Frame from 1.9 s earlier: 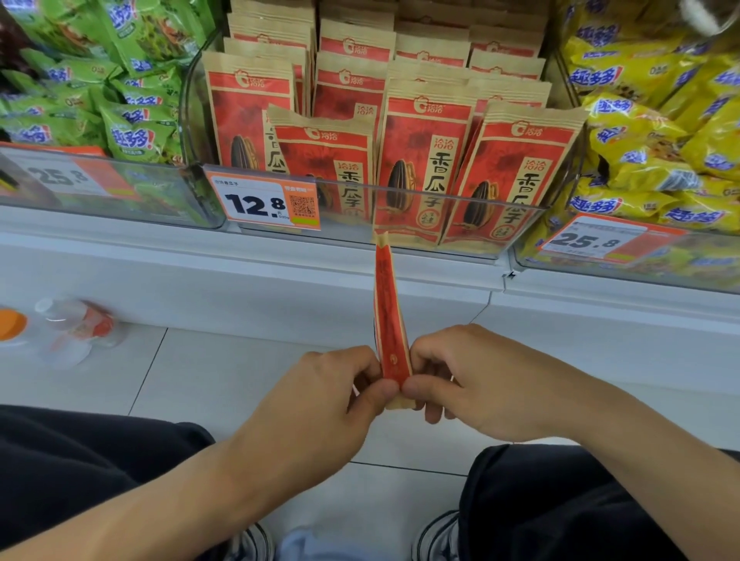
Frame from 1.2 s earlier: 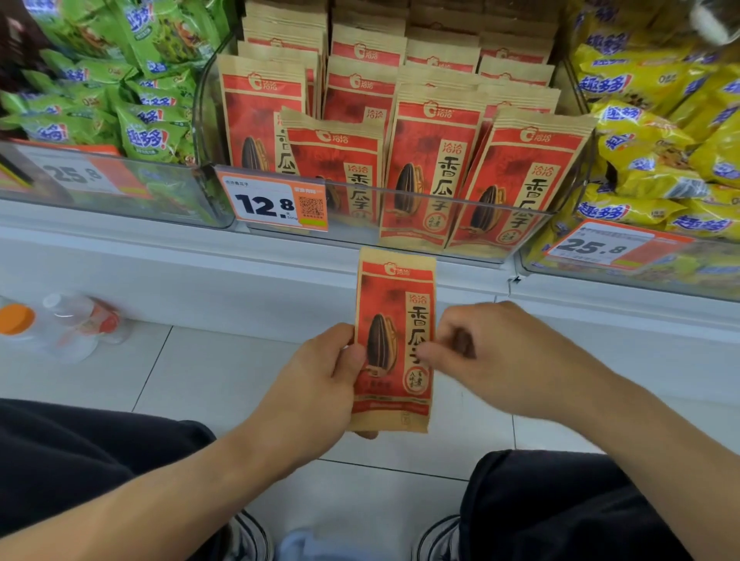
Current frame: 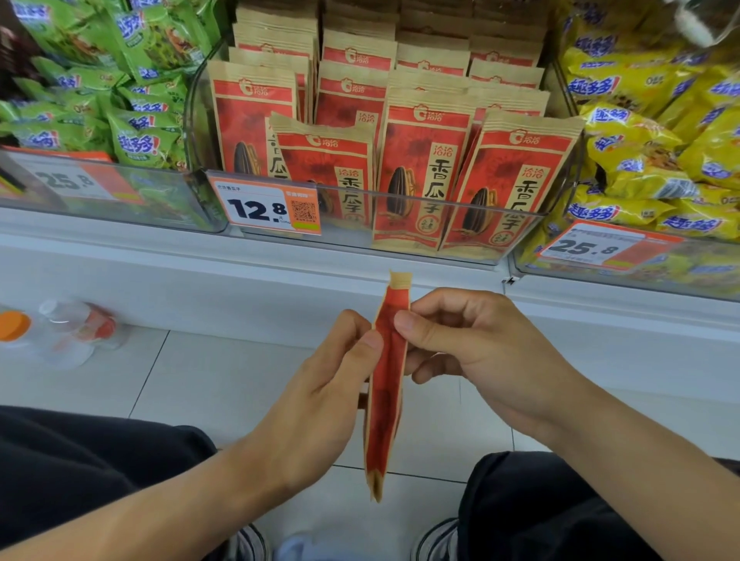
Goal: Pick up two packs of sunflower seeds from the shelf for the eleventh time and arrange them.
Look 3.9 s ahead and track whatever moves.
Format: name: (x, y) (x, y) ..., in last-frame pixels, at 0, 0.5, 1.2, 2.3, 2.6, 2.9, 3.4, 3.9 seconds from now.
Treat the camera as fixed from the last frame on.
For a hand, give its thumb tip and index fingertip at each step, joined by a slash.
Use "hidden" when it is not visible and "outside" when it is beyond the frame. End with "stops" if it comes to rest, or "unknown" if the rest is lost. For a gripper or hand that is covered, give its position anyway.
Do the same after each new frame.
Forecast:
red and tan sunflower seed pack: (386, 382) (390, 378) (423, 324) (396, 332) (385, 345) (396, 350) (392, 376) (386, 400)
left hand: (375, 329)/(378, 365) (381, 326)/(379, 367) (419, 407)/(401, 400) (413, 345)/(394, 338) (378, 351)/(395, 344) (373, 353)/(398, 335) (398, 347)/(375, 297) (371, 338)/(350, 277)
right hand: (397, 322)/(391, 336) (399, 318)/(408, 334) (443, 289)/(440, 308) (406, 387)/(421, 404) (373, 415)/(404, 426) (425, 344)/(436, 334) (409, 339)/(419, 340) (393, 367)/(408, 365)

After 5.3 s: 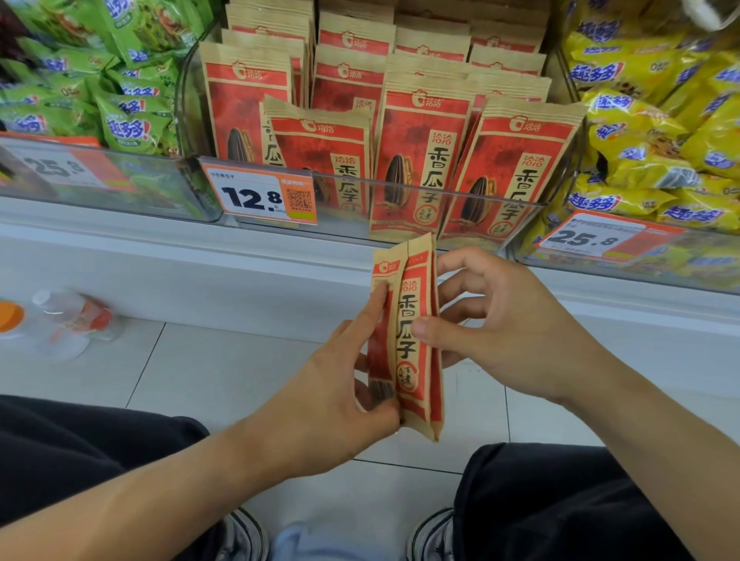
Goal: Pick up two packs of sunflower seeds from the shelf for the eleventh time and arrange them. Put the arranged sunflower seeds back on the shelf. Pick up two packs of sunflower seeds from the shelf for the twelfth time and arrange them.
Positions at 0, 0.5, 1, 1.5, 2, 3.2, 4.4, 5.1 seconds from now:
red and tan sunflower seed pack: (406, 335) (401, 324) (373, 285) (411, 140) (372, 22) (315, 101) hidden hidden
red and tan sunflower seed pack: (347, 86) (347, 86) (347, 86) (347, 86) (347, 86) (347, 86) outside (349, 316)
left hand: (410, 400)/(384, 271) (435, 378)/(378, 252) (356, 343)/(388, 290) (336, 212)/(328, 139) (279, 122)/(288, 117) (283, 99)/(277, 34) (217, 55)/(215, 12) (325, 226)/(350, 246)
right hand: (411, 324)/(417, 281) (403, 323)/(408, 278) (369, 320)/(386, 268) (454, 152)/(468, 105) (407, 35)/outside (351, 82)/(335, 92) outside (385, 215)/(393, 202)

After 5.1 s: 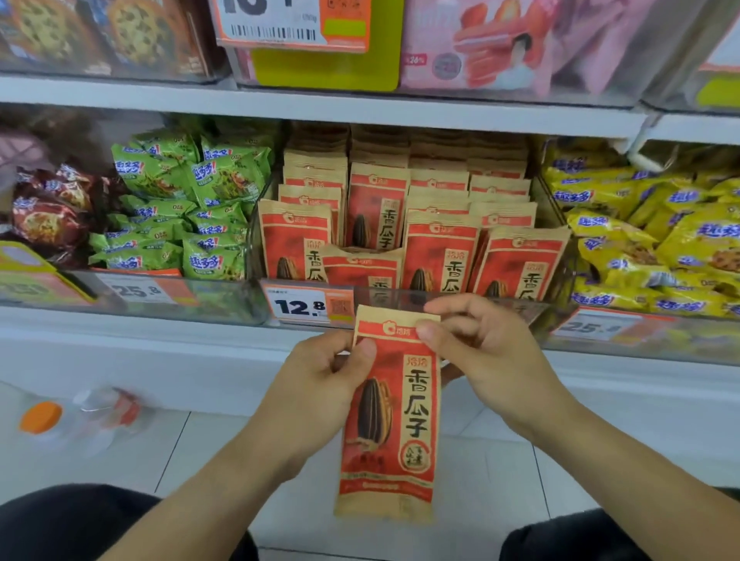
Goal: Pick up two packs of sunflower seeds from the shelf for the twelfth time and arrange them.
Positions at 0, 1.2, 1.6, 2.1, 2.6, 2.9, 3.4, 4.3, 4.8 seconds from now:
red and tan sunflower seed pack: (391, 411) (430, 401) (437, 430) (434, 422) (439, 426) (431, 450) (436, 430) (438, 403) (429, 399)
left hand: (372, 337)/(392, 351) (427, 403)/(424, 391) (442, 445)/(440, 429) (382, 372)/(400, 385) (403, 386)/(409, 400) (409, 397)/(420, 412) (417, 391)/(424, 401) (425, 434)/(426, 454) (440, 432)/(427, 427)
right hand: (422, 326)/(425, 312) (458, 436)/(438, 377) (476, 471)/(441, 403) (477, 467)/(438, 388) (449, 367)/(452, 386) (426, 390)/(437, 409) (439, 376)/(446, 399) (436, 453)/(460, 463) (454, 444)/(458, 458)

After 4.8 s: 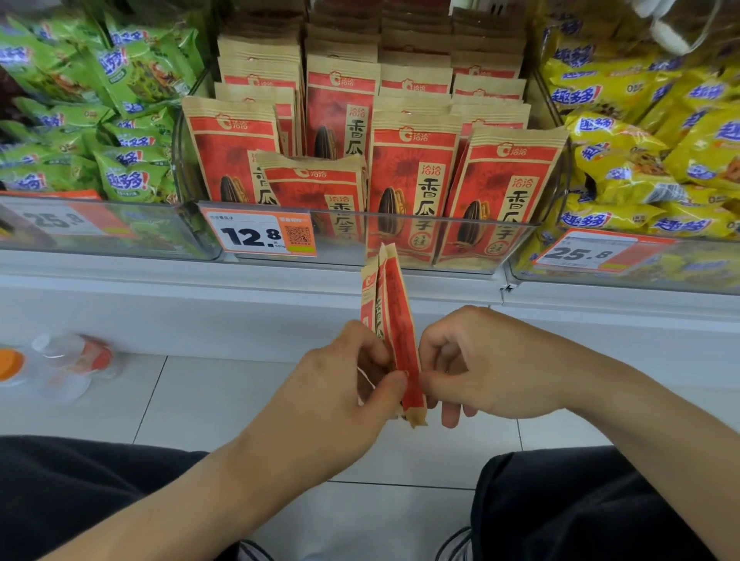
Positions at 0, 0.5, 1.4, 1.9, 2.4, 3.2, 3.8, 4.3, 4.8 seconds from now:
red and tan sunflower seed pack: (394, 333) (394, 346) (364, 364) (388, 361) (382, 367) (410, 331) (408, 331) (400, 348) (410, 352)
left hand: (406, 367)/(392, 362) (372, 338)/(390, 342) (342, 288)/(357, 308) (380, 318)/(386, 326) (366, 314)/(377, 326) (389, 355)/(387, 372) (403, 342)/(398, 348) (366, 332)/(396, 351) (377, 325)/(367, 284)
right hand: (421, 379)/(425, 393) (386, 383)/(399, 393) (416, 320)/(408, 314) (402, 325)/(403, 322) (377, 365)/(405, 371) (398, 329)/(428, 349) (406, 385)/(413, 405) (412, 348)/(442, 364) (429, 313)/(435, 310)

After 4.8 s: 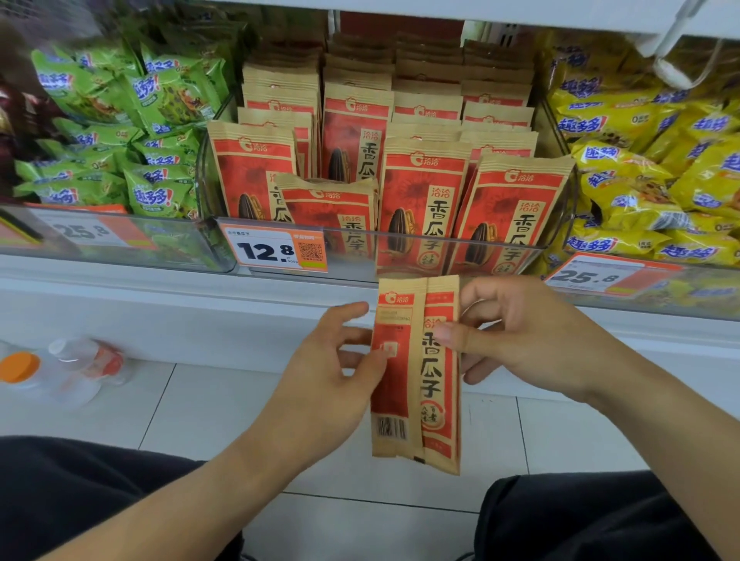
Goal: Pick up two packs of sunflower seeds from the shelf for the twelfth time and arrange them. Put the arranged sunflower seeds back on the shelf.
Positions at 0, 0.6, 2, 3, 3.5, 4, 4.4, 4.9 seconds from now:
red and tan sunflower seed pack: (416, 370) (386, 389) (408, 333) (405, 306) (386, 219) (365, 121) (330, 164) (327, 172)
left hand: (384, 342)/(375, 301) (399, 342)/(363, 273) (416, 383)/(383, 275) (410, 349)/(430, 302) (265, 192)/(287, 163) (293, 192)/(304, 180) (300, 196)/(295, 162) (308, 198)/(303, 137)
right hand: (435, 332)/(441, 329) (411, 359)/(395, 357) (421, 340)/(405, 274) (422, 326)/(442, 206) unknown

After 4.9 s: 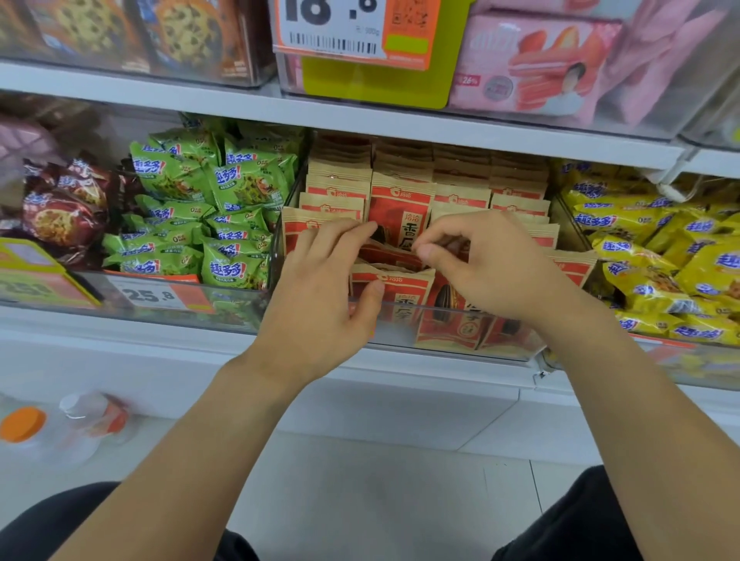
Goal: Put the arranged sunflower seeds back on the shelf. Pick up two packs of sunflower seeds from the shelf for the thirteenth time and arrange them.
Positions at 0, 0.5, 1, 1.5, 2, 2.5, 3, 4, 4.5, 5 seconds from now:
red and tan sunflower seed pack: (399, 214) (397, 220) (412, 206) (426, 398) (437, 429) (450, 407) (457, 416) (447, 450) (474, 413) (462, 414)
left hand: (379, 280)/(371, 226) (374, 285)/(372, 257) (366, 279)/(361, 244) (410, 296)/(435, 332) (432, 356)/(457, 378) (431, 376)/(450, 403) (419, 368)/(447, 388) (440, 395)/(456, 413) (470, 467)/(456, 485) (466, 457)/(465, 478)
right hand: (419, 246)/(410, 254) (417, 210)/(405, 164) (473, 174)/(451, 164) (485, 300)/(468, 291) (481, 358)/(469, 367) (496, 468)/(458, 367) (502, 477)/(463, 375) (468, 385)/(480, 409) (499, 364)/(501, 387) (474, 477)/(493, 494)

